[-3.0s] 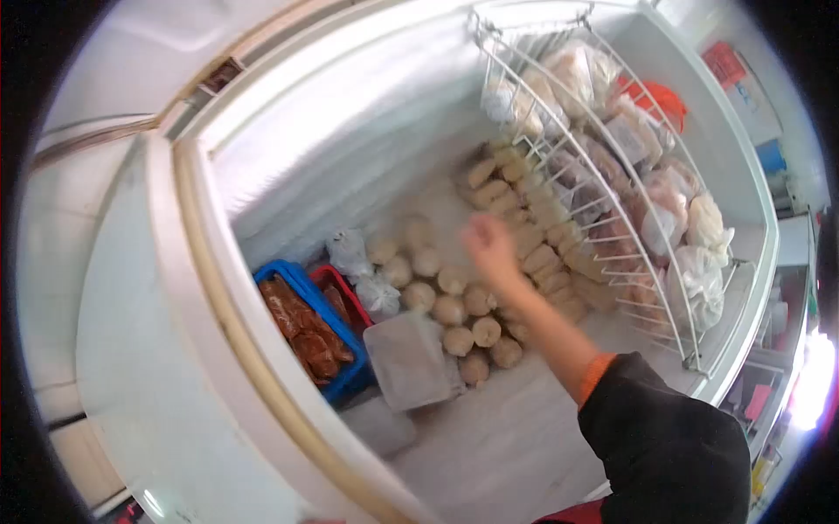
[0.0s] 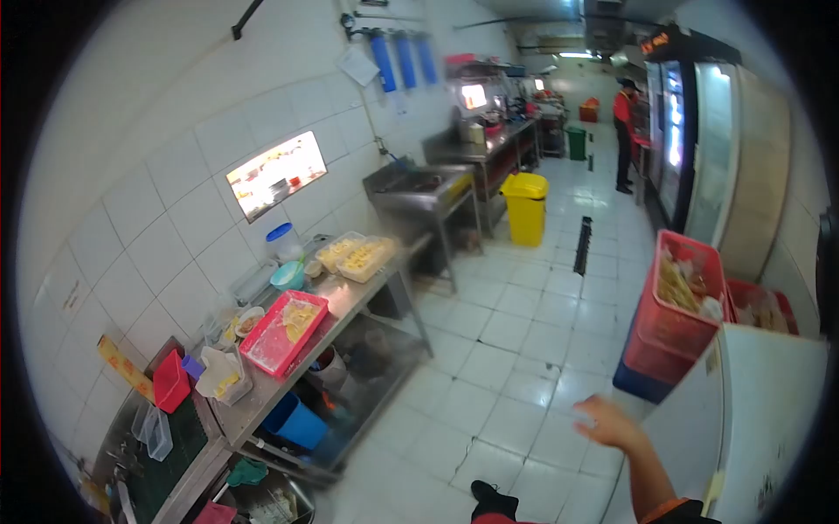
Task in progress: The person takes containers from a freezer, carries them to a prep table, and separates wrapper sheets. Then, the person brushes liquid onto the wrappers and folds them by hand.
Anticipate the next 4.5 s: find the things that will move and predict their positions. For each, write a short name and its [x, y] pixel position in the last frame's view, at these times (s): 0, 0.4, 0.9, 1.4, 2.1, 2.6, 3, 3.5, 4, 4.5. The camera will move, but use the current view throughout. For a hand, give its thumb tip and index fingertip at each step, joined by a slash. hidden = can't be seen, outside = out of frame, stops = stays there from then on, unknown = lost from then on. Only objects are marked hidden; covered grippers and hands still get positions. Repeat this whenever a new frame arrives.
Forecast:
clear plastic container of folded yellow wontons: [341, 250] [341, 250] [341, 250] [340, 249] [354, 247] stops
clear plastic container of folded yellow wontons: [366, 258] [366, 258] [366, 258] [366, 258] [355, 271] [338, 274] stops

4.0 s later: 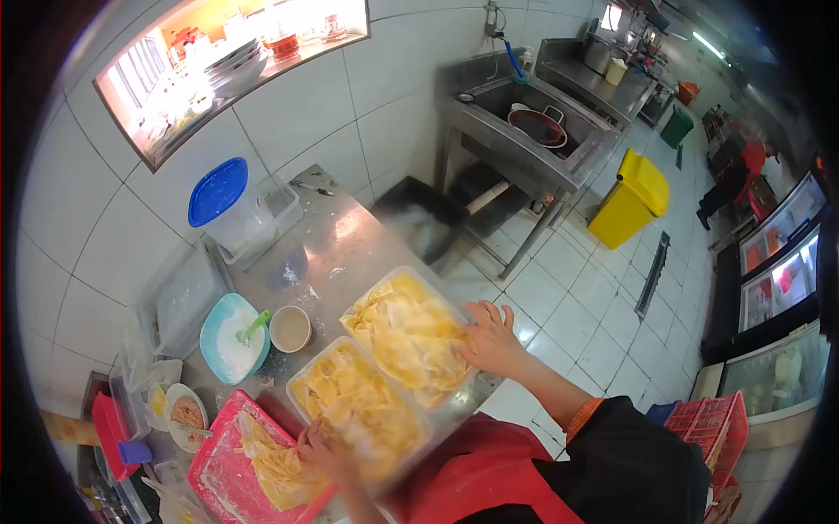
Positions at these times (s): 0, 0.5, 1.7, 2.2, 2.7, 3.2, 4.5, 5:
yellow wonton wrapper: hidden hidden hidden hidden hidden hidden [231, 486] [294, 423]
left hand: [326, 437]/[318, 425] [439, 394]/[444, 374] [429, 385]/[422, 380] [414, 368]/[411, 364] [438, 405]/[443, 390] [324, 442]/[327, 431] [245, 497]/[238, 486] [285, 462]/[286, 442]
right hand: [464, 344]/[465, 332] [455, 377]/[459, 373] [457, 346]/[457, 337] [435, 353]/[439, 338] [459, 375]/[448, 371] [431, 375]/[437, 372] [319, 407]/[313, 398] [303, 444]/[287, 412]

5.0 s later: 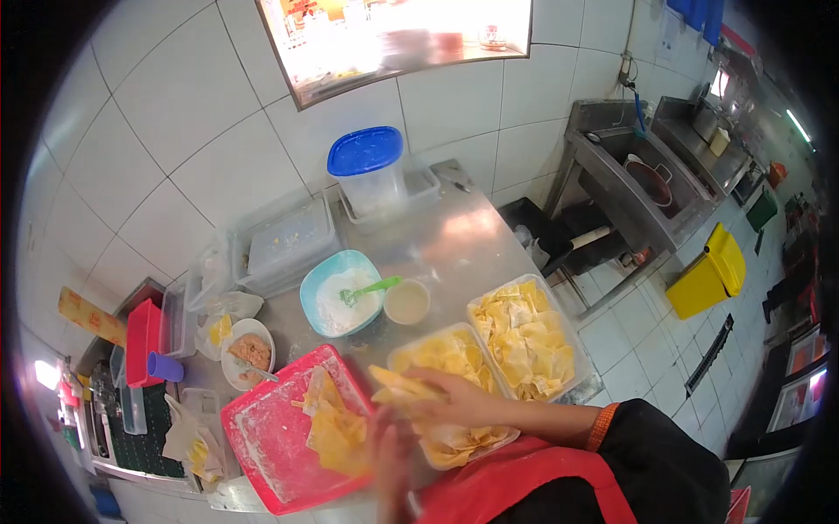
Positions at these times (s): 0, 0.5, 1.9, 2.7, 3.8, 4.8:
yellow wonton wrapper: [406, 389] [407, 425] [403, 411] [406, 386] [431, 385] [437, 387]
left hand: [379, 426]/[382, 407] [362, 435]/[393, 393] [352, 421]/[371, 392] [382, 380]/[399, 362] [409, 381]/[431, 372] [438, 396]/[437, 379]
right hand: [417, 411]/[404, 376] [425, 411]/[414, 389] [424, 399]/[410, 382] [408, 317]/[421, 306] [453, 366]/[443, 351] [456, 396]/[440, 372]

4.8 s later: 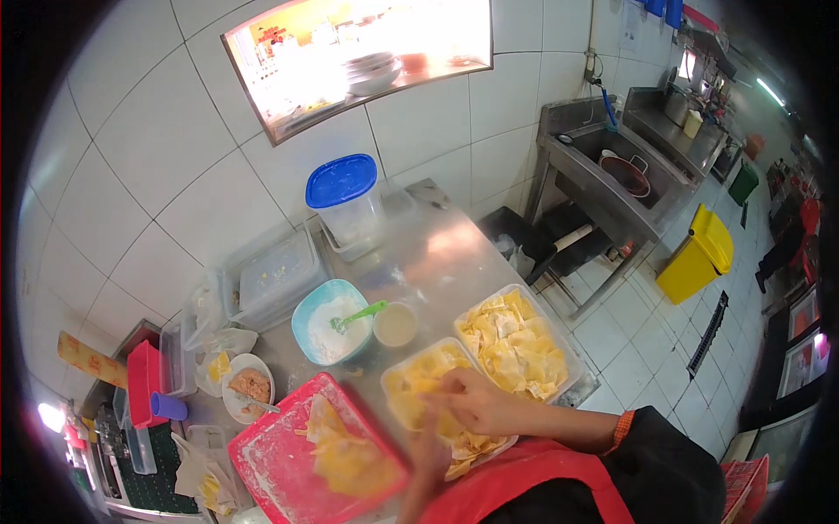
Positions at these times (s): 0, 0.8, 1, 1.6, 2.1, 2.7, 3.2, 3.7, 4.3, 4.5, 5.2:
yellow wonton wrapper: [430, 403] [480, 388] [526, 383] [492, 384] [492, 381] [526, 400] [513, 395] hidden hidden hidden hidden
yellow wonton wrapper: hidden hidden hidden hidden hidden hidden [334, 449] [357, 450] [397, 400] [388, 410] [376, 419]
left hand: [432, 412]/[430, 396] [458, 390]/[456, 377] [431, 388]/[422, 369] [458, 389]/[432, 366] [474, 392]/[448, 360] [357, 431]/[348, 418] [339, 449]/[323, 442] [352, 458]/[343, 454] [392, 410]/[396, 394] [393, 424]/[387, 409] [383, 411]/[384, 407]
right hand: [448, 410]/[430, 389] [498, 364]/[483, 354] [520, 365]/[513, 357] [490, 384]/[486, 360] [490, 384]/[475, 356] [522, 393]/[511, 383] [502, 376]/[487, 360] [389, 444]/[365, 426] [419, 388]/[402, 368] [416, 390]/[394, 372] [396, 345]/[389, 338]

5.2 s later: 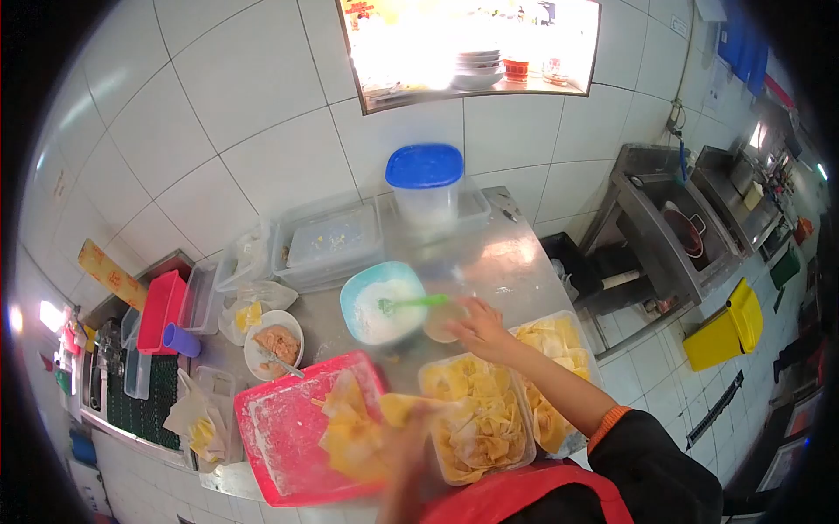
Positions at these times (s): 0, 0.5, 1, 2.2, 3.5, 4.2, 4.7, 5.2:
yellow wonton wrapper: [410, 410] [453, 408] [471, 404] [549, 337] hidden hidden hidden hidden
yellow wonton wrapper: hidden hidden hidden [345, 428] [450, 401] [457, 409] [453, 404] [462, 416]
left hand: [421, 404]/[421, 400] [447, 405]/[449, 396] [473, 415]/[459, 389] [342, 438]/[332, 422] [433, 420]/[442, 400] [432, 399]/[459, 384] [451, 409]/[448, 390] [460, 413]/[461, 402]
right hand: [450, 342]/[443, 334] [473, 417]/[456, 392] [503, 409]/[485, 369] [550, 325]/[544, 301] [466, 412]/[455, 389] [486, 368]/[482, 351] [483, 419]/[462, 399] [491, 412]/[474, 390]

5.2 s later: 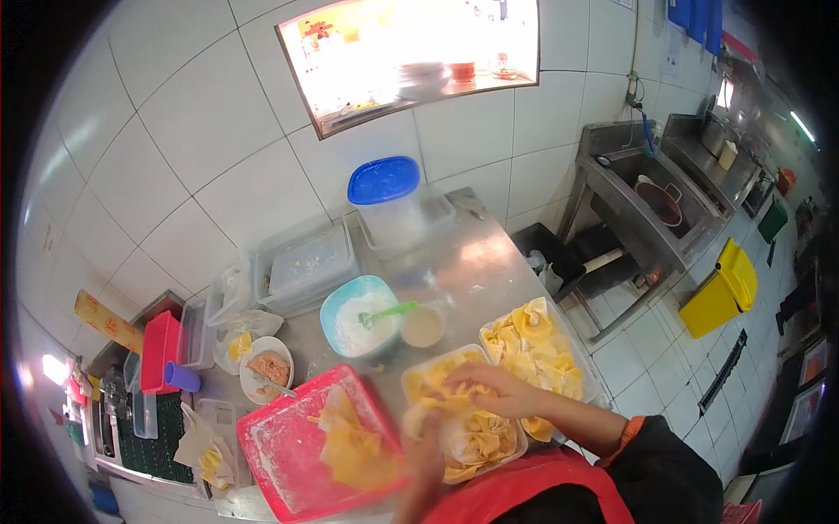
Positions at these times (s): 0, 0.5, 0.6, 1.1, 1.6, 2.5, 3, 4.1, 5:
yellow wonton wrapper: [438, 414] [440, 409] [446, 406] [520, 351] [526, 326] hidden hidden hidden hidden
yellow wonton wrapper: hidden hidden hidden hidden [348, 441] [417, 436] [383, 405] [422, 403] [458, 387]
left hand: [436, 411]/[437, 400] [442, 414]/[433, 392] [449, 416]/[432, 388] [421, 423]/[403, 395] [337, 454]/[328, 449] [354, 414]/[375, 403] [386, 407]/[388, 390] [423, 404]/[428, 394] [432, 422]/[417, 396]
right hand: [465, 407]/[443, 387] [469, 399]/[452, 375] [468, 404]/[447, 377] [517, 353]/[509, 343] [532, 318]/[524, 307] [404, 421]/[387, 393] [422, 348]/[431, 330] [450, 410]/[437, 382] [498, 384]/[482, 368]

